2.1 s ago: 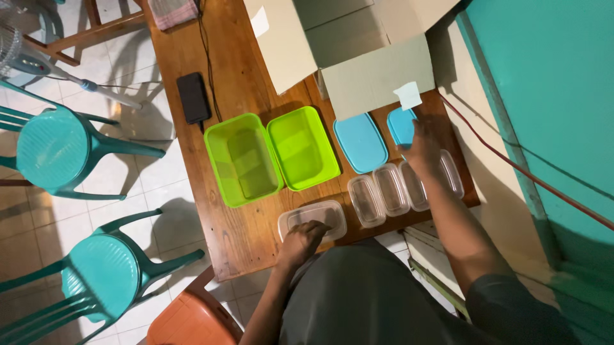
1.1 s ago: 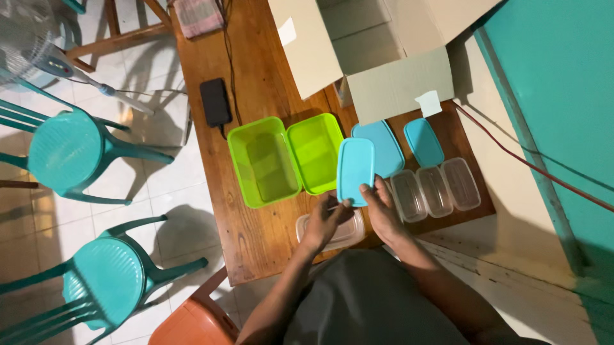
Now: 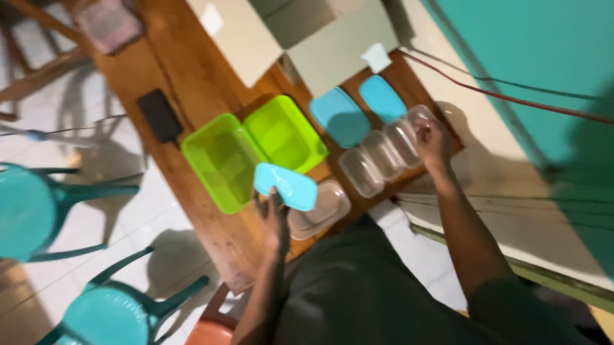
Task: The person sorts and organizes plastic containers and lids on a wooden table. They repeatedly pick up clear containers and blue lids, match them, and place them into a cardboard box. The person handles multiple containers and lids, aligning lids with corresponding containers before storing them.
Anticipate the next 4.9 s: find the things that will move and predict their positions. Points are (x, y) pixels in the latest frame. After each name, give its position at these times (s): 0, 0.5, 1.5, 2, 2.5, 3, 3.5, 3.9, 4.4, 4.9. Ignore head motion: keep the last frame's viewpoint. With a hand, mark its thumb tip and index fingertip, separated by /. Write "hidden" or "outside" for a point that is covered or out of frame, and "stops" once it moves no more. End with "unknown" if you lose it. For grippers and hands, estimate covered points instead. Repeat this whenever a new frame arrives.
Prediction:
small blue lid: (286, 187) (277, 185) (266, 177) (271, 180) (276, 183) (276, 190) (275, 187) (278, 192) (280, 189) (280, 184)
small clear plastic container: (423, 127) (420, 118) (297, 146) (292, 166) (285, 179) (282, 189) (281, 187) (284, 192) (287, 190) (287, 186)
open cardboard box: (305, 29) (305, 29) (305, 29) (305, 29) (305, 29) (305, 29) outside outside outside (174, 34)
left hand: (271, 190)/(257, 181) (263, 188)/(247, 178) (242, 175)/(252, 163) (247, 182)/(246, 166) (255, 183)/(248, 167) (255, 189)/(247, 174) (252, 186)/(249, 174) (256, 188)/(252, 178) (258, 184)/(256, 174) (257, 180)/(254, 169)
right hand: (416, 128)/(418, 120) (437, 119)/(437, 114) (309, 167)/(305, 145) (302, 188)/(294, 165) (305, 190)/(294, 171) (299, 149)/(292, 142) (254, 43)/(260, 23) (264, 46)/(259, 29) (263, 67)/(252, 53) (253, 46)/(239, 46)

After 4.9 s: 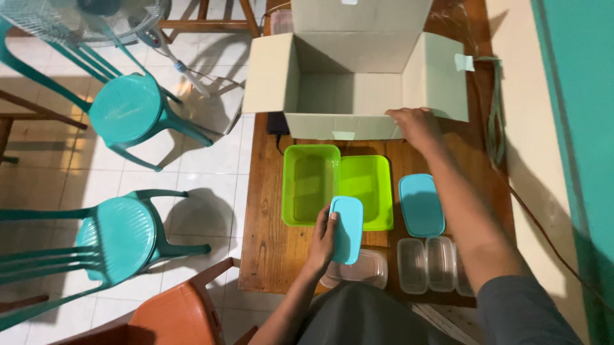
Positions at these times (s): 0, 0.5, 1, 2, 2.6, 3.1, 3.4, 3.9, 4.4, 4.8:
small blue lid: (345, 230) (337, 231) (338, 234) (354, 225) (370, 211) (379, 224) (374, 232) (369, 223) (361, 223) (378, 234)
small clear plastic container: (344, 233) (337, 234) (337, 237) (354, 223) (368, 203) (377, 212) (372, 220) (369, 216) (361, 219) (378, 232)
open cardboard box: (353, 81) (379, 78) (387, 77) (389, 92) stops
left hand: (333, 214)/(332, 204) (324, 217)/(324, 207) (325, 220)/(324, 209) (342, 217)/(338, 201) (352, 227)/(343, 206) (360, 235)/(351, 207) (349, 225)/(351, 209) (345, 216)/(338, 198) (362, 225)/(352, 205) (380, 237)/(368, 211)
right hand: (397, 120)/(387, 113) (425, 117)/(415, 108) (435, 112)/(425, 103) (361, 210)/(358, 188) (386, 209)/(392, 181) (409, 214)/(405, 192) (416, 226)/(395, 203) (420, 216)/(392, 202) (387, 226)/(376, 206) (395, 215)/(388, 198)

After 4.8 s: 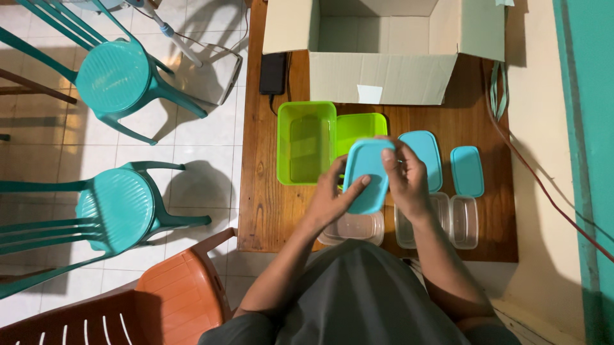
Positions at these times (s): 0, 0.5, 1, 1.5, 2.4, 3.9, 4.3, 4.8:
small blue lid: (367, 176) (359, 172) (325, 181) (324, 184) (368, 169) (375, 150) (377, 151) (368, 152)
small clear plastic container: (367, 174) (358, 166) (325, 179) (324, 182) (367, 158) (369, 159) (373, 159) (365, 163)
left hand: (369, 178)/(357, 155) (341, 176)/(335, 162) (303, 168)/(304, 147) (319, 188)/(314, 159) (343, 174)/(338, 150) (375, 170)/(340, 128) (369, 165)/(346, 132) (361, 173)/(333, 126)
right hand: (384, 154)/(377, 139) (387, 176)/(392, 145) (349, 208)/(360, 185) (331, 201)/(336, 184) (395, 164)/(400, 139) (402, 181)/(389, 161) (411, 167)/(396, 153) (403, 181)/(390, 169)

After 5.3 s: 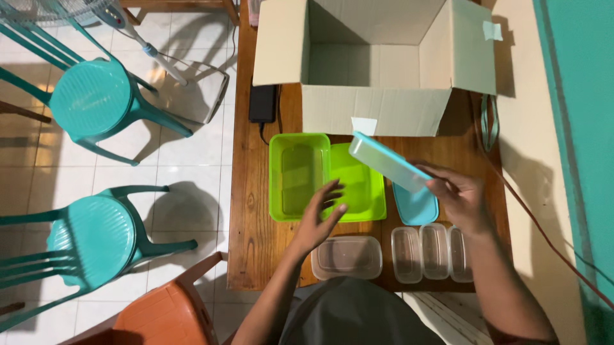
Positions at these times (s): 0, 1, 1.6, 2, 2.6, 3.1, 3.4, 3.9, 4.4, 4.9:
small blue lid: (393, 156) (363, 200) (366, 205) (363, 202) (388, 199) (391, 189) (389, 193) (393, 197) (395, 190) (400, 189)
small clear plastic container: (387, 165) (362, 203) (364, 208) (351, 213) (362, 208) (346, 208) (345, 209) (339, 205) (347, 197) (347, 201)
left hand: (346, 207)/(337, 179) (336, 192)/(366, 189) (333, 199)/(369, 194) (339, 205)/(348, 183) (340, 222)/(341, 176) (310, 213)/(340, 176) (322, 218)/(340, 178) (339, 216)/(317, 173) (359, 214)/(328, 179) (349, 219)/(342, 197)
right hand: (436, 182)/(424, 172) (384, 249)/(372, 240) (391, 252)/(383, 240) (398, 244)/(386, 234) (416, 233)/(413, 214) (414, 231)/(410, 218) (407, 234)/(404, 215) (416, 230)/(415, 215) (411, 232)/(419, 222) (411, 231)/(419, 224)

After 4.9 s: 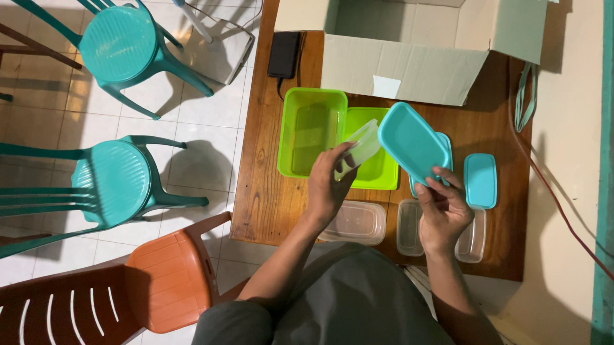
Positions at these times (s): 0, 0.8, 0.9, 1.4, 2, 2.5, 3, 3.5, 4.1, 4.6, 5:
small blue lid: (413, 144) (388, 154) (390, 153) (361, 164) (365, 174) (363, 186) (370, 197) (395, 171) (376, 165) (361, 149) (386, 136)
small clear plastic container: (357, 149) (343, 157) (350, 160) (346, 167) (357, 177) (361, 188) (369, 198) (397, 166) (377, 155) (361, 152) (379, 138)
left hand: (357, 170)/(351, 143) (333, 159)/(347, 138) (338, 161)/(350, 139) (352, 169)/(361, 138) (353, 179)/(373, 147) (351, 154)/(360, 135) (378, 164)/(381, 147) (385, 169)/(375, 158) (368, 173)/(354, 142) (363, 144)/(354, 128) (390, 151)/(376, 124)
right hand: (420, 189)/(429, 181) (413, 185)/(420, 183) (405, 190)/(414, 189) (366, 207)/(378, 200) (381, 211)/(384, 186) (376, 206)/(378, 180) (388, 188)/(381, 176) (449, 147)/(414, 126) (432, 165)/(444, 134) (376, 190)/(381, 162) (383, 172)/(401, 129)

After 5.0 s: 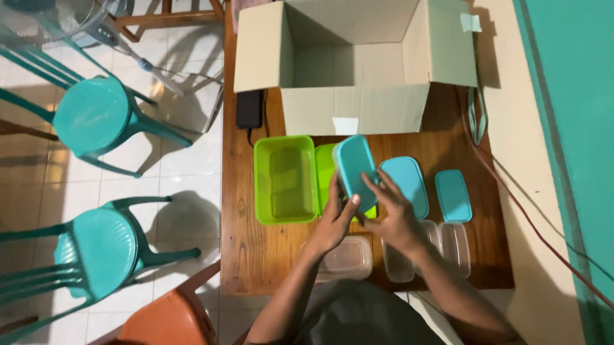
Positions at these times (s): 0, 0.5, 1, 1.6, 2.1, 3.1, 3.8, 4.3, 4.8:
small blue lid: (357, 172) (392, 57) (386, 61) (385, 68) stops
small clear plastic container: (351, 175) (392, 61) (386, 63) (385, 70) stops
left hand: (358, 196)/(341, 170) (325, 185)/(300, 158) (314, 189)/(306, 181) (315, 191)/(306, 185) (314, 188)/(309, 182) (318, 189)/(309, 176) (356, 236)/(359, 217) (326, 284)/(335, 280) (339, 280)/(351, 276)
right hand: (356, 216)/(363, 175) (382, 74)/(403, 49) (374, 67)/(394, 55) (381, 76)/(389, 62) (382, 80)/(375, 65) (376, 49)/(372, 46) (458, 199)/(462, 191) (433, 216)/(454, 195) (438, 214)/(452, 191)

